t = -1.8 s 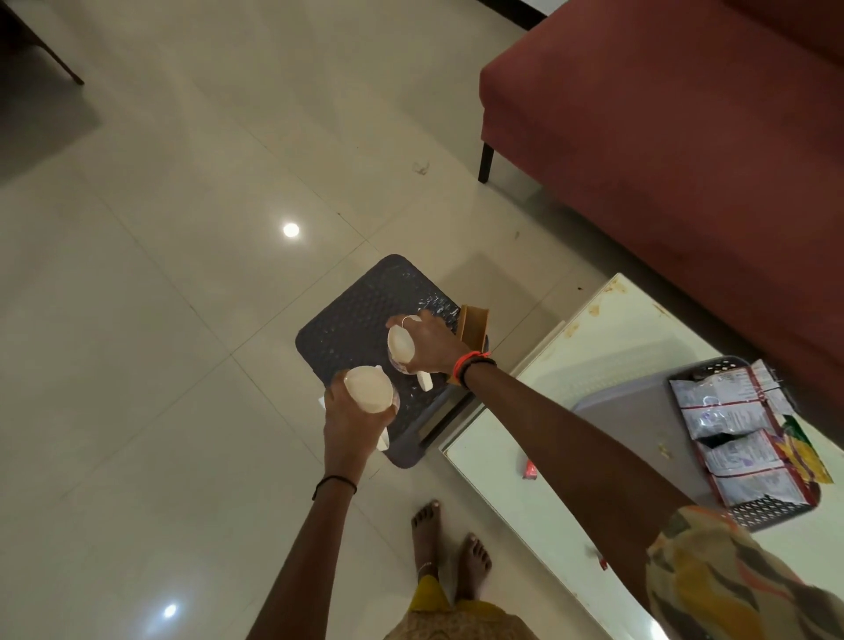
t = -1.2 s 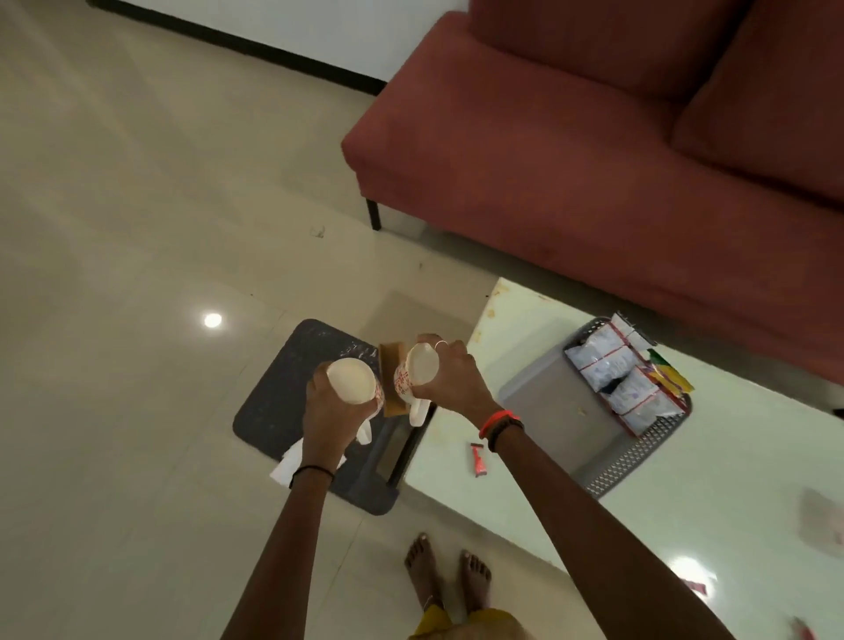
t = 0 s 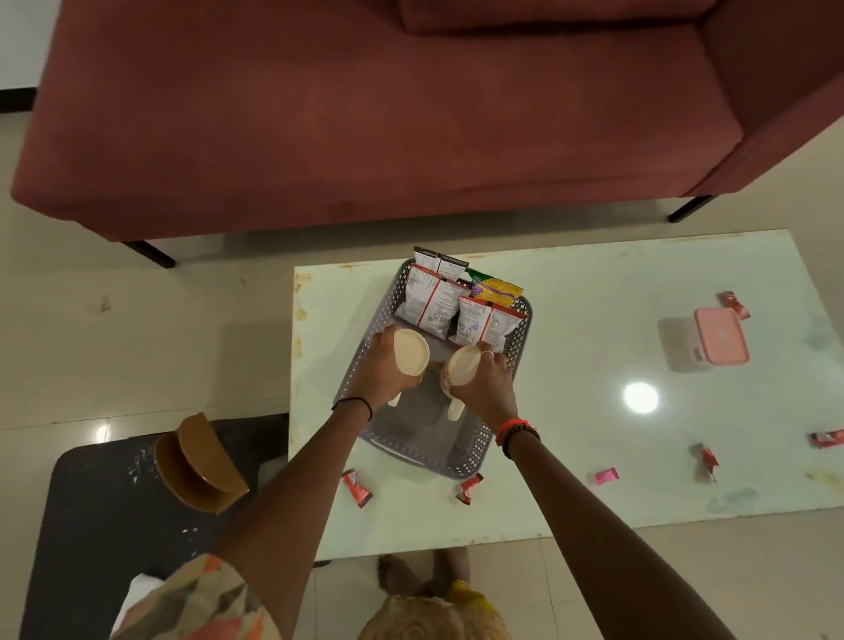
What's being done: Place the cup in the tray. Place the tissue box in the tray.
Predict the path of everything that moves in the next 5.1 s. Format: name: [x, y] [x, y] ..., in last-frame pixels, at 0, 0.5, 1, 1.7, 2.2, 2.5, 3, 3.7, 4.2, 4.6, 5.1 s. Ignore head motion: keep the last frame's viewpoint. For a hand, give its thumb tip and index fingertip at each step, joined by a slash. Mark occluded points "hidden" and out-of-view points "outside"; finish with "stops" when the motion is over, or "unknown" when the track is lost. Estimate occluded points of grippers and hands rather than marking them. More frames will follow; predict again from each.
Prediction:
cream patterned mug: [409, 354] [416, 342] stops
brown tissue holder: [200, 465] [200, 465] [200, 465] [200, 465] [206, 463] [212, 464] [205, 449] [363, 398] [409, 410] stops
left hand: [427, 377]/[398, 326] [432, 364]/[407, 311] [432, 360]/[409, 311] [365, 354]/[342, 328] [159, 464]/[155, 429] [144, 473]/[177, 422] [162, 464]/[175, 426] [324, 410]/[331, 371] [383, 415]/[390, 382] stops
right hand: [446, 387]/[481, 346] [443, 377]/[478, 342] [442, 371]/[479, 338] [422, 359]/[451, 318] [233, 446]/[254, 417] [168, 498]/[213, 443] [172, 483]/[204, 439] [359, 429]/[375, 399] [414, 433]/[425, 403] [417, 433]/[426, 406] [411, 438]/[425, 407]

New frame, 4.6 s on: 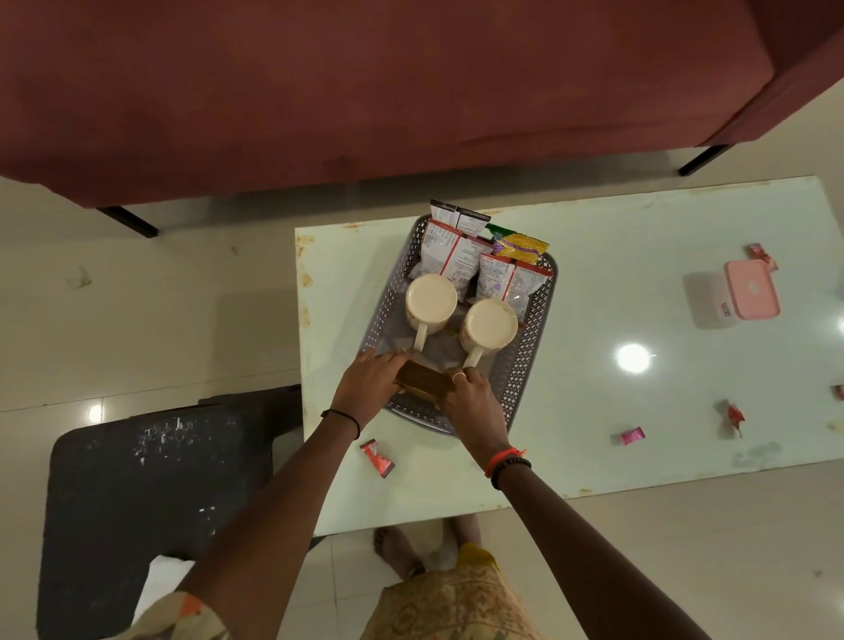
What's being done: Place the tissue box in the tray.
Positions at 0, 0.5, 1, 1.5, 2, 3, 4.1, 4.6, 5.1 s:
brown tissue holder: [423, 381] [422, 380] [405, 379] [427, 389] stops
white tissue: [161, 583] [161, 583] [161, 583] [161, 583] [162, 610] [236, 537] [424, 388] stops
left hand: [406, 382]/[411, 348] [403, 385]/[408, 347] [319, 391]/[310, 369] [73, 639]/[83, 619] [145, 632]/outside [211, 542]/[220, 526] [401, 378]/[392, 365] [406, 372]/[391, 362] [404, 369]/[391, 359]
right hand: [443, 400]/[450, 372] [436, 405]/[449, 372] [408, 387]/[405, 379] [249, 498]/[242, 499] [157, 603]/[184, 562] [260, 527]/[271, 505] [465, 402]/[455, 403] [465, 401]/[469, 399] [463, 395]/[471, 397]

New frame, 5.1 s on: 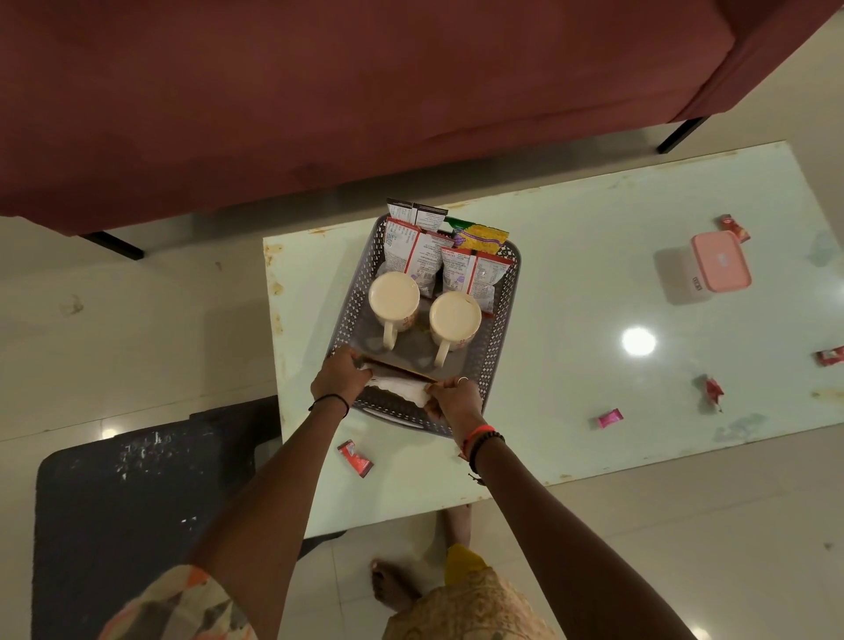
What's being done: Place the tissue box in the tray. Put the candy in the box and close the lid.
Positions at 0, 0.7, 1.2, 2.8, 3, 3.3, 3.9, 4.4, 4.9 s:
cream patterned mug: [394, 300] [394, 300] [394, 300] [433, 328] [477, 327] [556, 303] [600, 276] [583, 259] [574, 259]
cream patterned mug: [454, 319] [454, 319] [454, 319] [476, 387] [508, 394] [564, 383] [610, 342] [597, 317] [590, 316]
brown tissue holder: [398, 388] [398, 388] [398, 388] [393, 409] [417, 403] [468, 366] [520, 327] [511, 307] [505, 308]
white tissue: [398, 388] [389, 383] [389, 383] [374, 405] [402, 397] [462, 352] [521, 312] [511, 294] [504, 293]
gray perforated plastic tray: [422, 329] [422, 329] [420, 331] [449, 377] [488, 382] [553, 361] [600, 321] [586, 295] [580, 296]
left hand: [373, 368]/[360, 359] [320, 391]/[312, 384] [364, 413]/[381, 414] unknown
right hand: [433, 390]/[440, 390] [465, 375]/[461, 375] [498, 236]/[485, 239] [556, 308]/[544, 308] [617, 312]/[612, 319] [703, 315]/[696, 320] [720, 294]/[712, 297] [693, 267]/[687, 271] [684, 270]/[685, 270]

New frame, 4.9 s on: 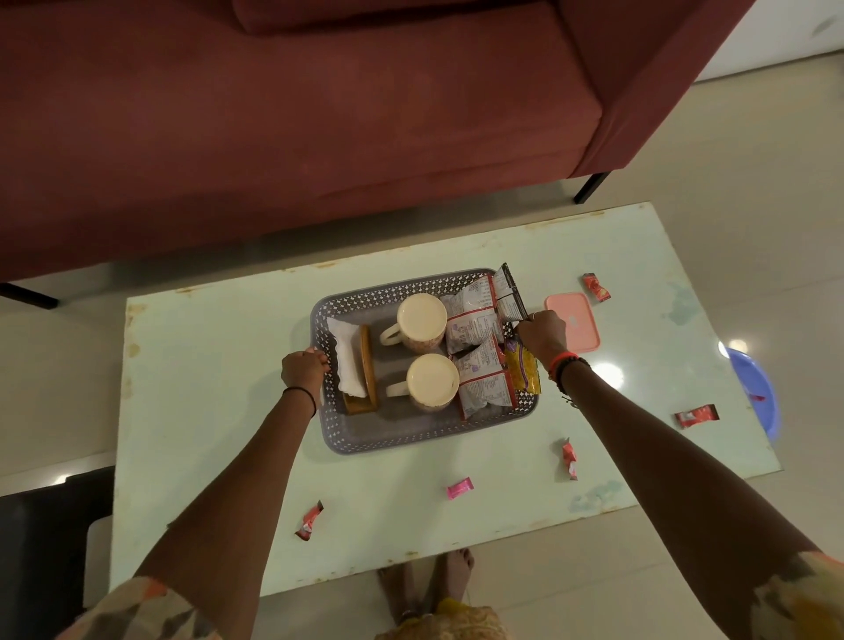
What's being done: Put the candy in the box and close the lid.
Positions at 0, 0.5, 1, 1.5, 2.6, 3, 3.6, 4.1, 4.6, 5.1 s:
pink container lid: [574, 321] [574, 321] [574, 321] [574, 321] [570, 320] [570, 322] [578, 323] [639, 339] [639, 376] [641, 375]
left hand: [314, 356]/[328, 359] [300, 350]/[299, 364] [404, 362]/[409, 353] [581, 355]/[584, 355] [589, 339]/[557, 302] [589, 339]/[556, 302] [567, 341]/[557, 318] [564, 353]/[559, 337] [560, 351]/[557, 337] [579, 353]/[575, 347]
right hand: [529, 333]/[524, 335] [523, 321]/[526, 335] [617, 360]/[605, 360] [651, 367]/[669, 364] [583, 306]/[584, 295] [580, 311]/[585, 290] [593, 301]/[590, 296] [666, 349]/[673, 342] [641, 403]/[629, 385] [627, 398]/[623, 391]

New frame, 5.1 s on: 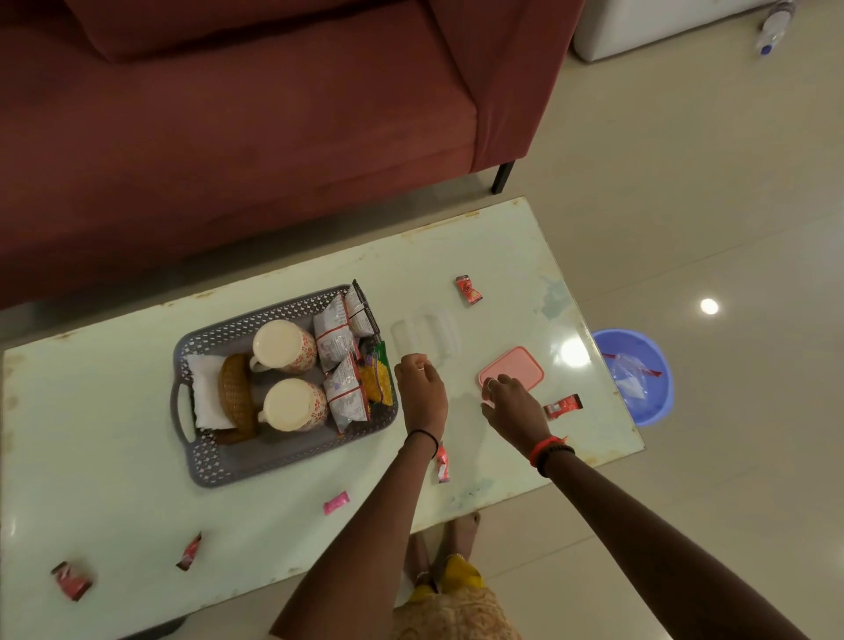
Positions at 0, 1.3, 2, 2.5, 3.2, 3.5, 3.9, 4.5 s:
red wrapped candy: [71, 581] [20, 607] [58, 575] [239, 511] [386, 376] [433, 330] stops
red wrapped candy: [190, 552] [196, 546] [206, 533] [369, 438] [437, 349] stops
left hand: [421, 365]/[424, 358] [54, 605]/[54, 599] [77, 564]/[84, 559] [248, 510]/[250, 507] [394, 376]/[392, 369] [435, 332]/[426, 326] [429, 333]/[422, 324] [349, 513]/[349, 495]
right hand: [483, 401]/[484, 393] [199, 557]/[178, 548] [182, 539]/[196, 530] [352, 453]/[355, 444] [449, 342]/[454, 335] [483, 364]/[480, 359] [487, 380]/[482, 378] [429, 462]/[445, 447]

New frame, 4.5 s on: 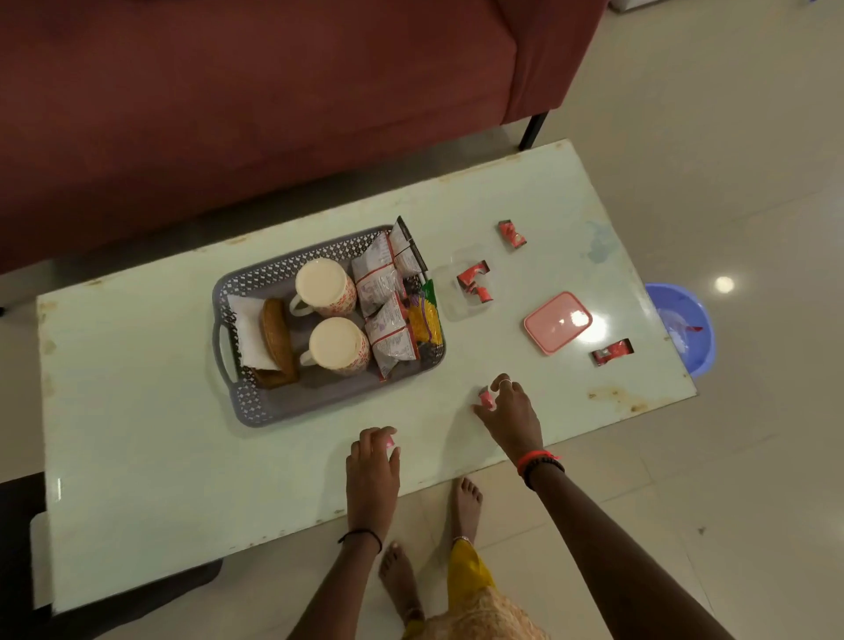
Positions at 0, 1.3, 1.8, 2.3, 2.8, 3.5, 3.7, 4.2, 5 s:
pink wrapped candy: [390, 445] [465, 330] [497, 273] [487, 276] hidden hidden hidden hidden hidden
red wrapped candy: [487, 399] [462, 262] hidden hidden hidden hidden hidden hidden hidden
red wrapped candy: [612, 351] [612, 351] [612, 351] [601, 330] [486, 276] [486, 276] [486, 276] hidden hidden
red wrapped candy: [510, 234] [510, 234] [510, 234] [510, 234] [510, 234] [505, 224] [512, 220] [493, 257] [493, 257]
left hand: [398, 452]/[397, 435] [470, 330]/[468, 321] [488, 272]/[484, 265] [481, 256]/[478, 244] [460, 242]/[457, 231] [456, 237]/[454, 227] [458, 232]/[455, 222] [467, 232]/[463, 222] [453, 251]/[453, 253]
right hand: [477, 404]/[492, 390] [516, 283]/[513, 272] [632, 335]/[648, 331] [607, 314]/[610, 306] [498, 244]/[500, 244] [513, 239]/[516, 237] [508, 240]/[514, 241] [540, 268]/[551, 263] [552, 315]/[586, 301]

